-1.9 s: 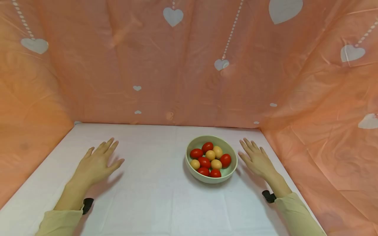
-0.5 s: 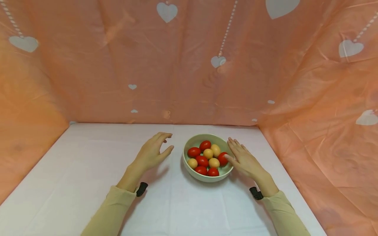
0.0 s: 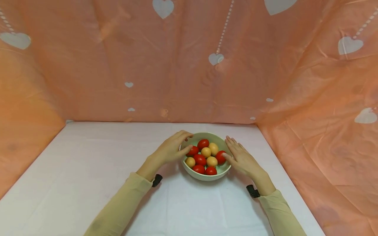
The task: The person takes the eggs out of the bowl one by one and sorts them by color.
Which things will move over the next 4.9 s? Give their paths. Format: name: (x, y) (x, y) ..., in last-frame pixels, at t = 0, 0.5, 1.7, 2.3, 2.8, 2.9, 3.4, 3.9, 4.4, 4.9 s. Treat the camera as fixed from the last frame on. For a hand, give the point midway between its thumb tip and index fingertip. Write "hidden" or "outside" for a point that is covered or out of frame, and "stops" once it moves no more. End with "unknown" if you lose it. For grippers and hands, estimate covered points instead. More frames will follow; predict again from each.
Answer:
yellow egg: (206, 152) (206, 152) (207, 152) (205, 145) (191, 139) (187, 137) (161, 136) (131, 141) (115, 150) (119, 157)
left hand: (191, 142) (204, 148) (207, 151) (204, 144) (189, 138) (185, 138) (159, 137) (130, 142) (114, 151) (118, 158)

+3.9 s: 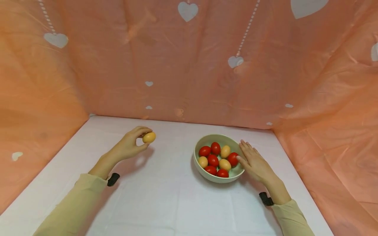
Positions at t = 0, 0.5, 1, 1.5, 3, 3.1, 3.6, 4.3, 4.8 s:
yellow egg: (149, 138) (134, 145) (137, 152) stops
left hand: (148, 138) (132, 146) (135, 153) (136, 154) (142, 144) (146, 142) (172, 135) (207, 142) (221, 156)

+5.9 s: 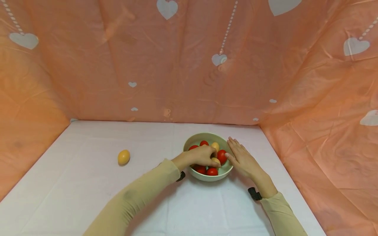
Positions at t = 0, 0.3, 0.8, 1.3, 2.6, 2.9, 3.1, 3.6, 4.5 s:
yellow egg: (216, 162) (214, 162) (213, 160) (210, 151) (164, 144) (155, 147) (150, 149) (138, 155) (136, 157)
left hand: (216, 164) (215, 163) (214, 160) (210, 150) (163, 145) (154, 148) (150, 151) (139, 157) (136, 159)

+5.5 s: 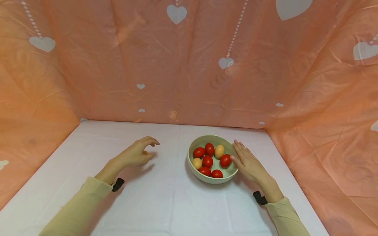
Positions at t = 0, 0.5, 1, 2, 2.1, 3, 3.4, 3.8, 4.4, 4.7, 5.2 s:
yellow egg: (220, 151) (220, 151) (220, 151) (220, 151) (220, 151) (220, 154) (220, 151) (214, 144) (198, 140) (188, 141) (169, 148)
left hand: (155, 150) (176, 145) (201, 145) (220, 150) (220, 151) (220, 154) (219, 151) (213, 146) (197, 141) (187, 142) (167, 149)

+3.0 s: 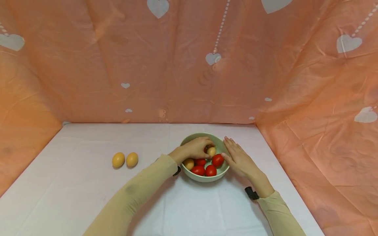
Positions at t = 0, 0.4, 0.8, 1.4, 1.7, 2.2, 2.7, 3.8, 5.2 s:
yellow egg: (211, 152) (210, 149) (204, 143) (188, 139) (177, 141) (157, 149) (148, 155) (144, 159) hidden
left hand: (211, 152) (209, 149) (203, 144) (186, 141) (176, 142) (156, 150) (147, 157) (142, 160) (174, 148)

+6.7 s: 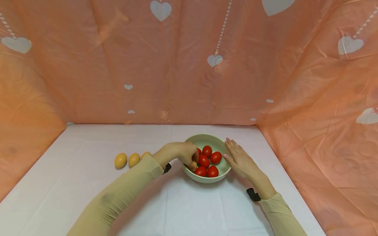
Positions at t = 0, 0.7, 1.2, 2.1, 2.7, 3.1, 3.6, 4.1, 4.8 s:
yellow egg: (193, 166) (194, 163) (196, 157) (174, 148) (162, 154) (159, 157) (158, 158) (158, 159) hidden
left hand: (192, 169) (194, 166) (196, 158) (175, 149) (161, 154) (159, 156) (159, 158) (159, 158) (174, 147)

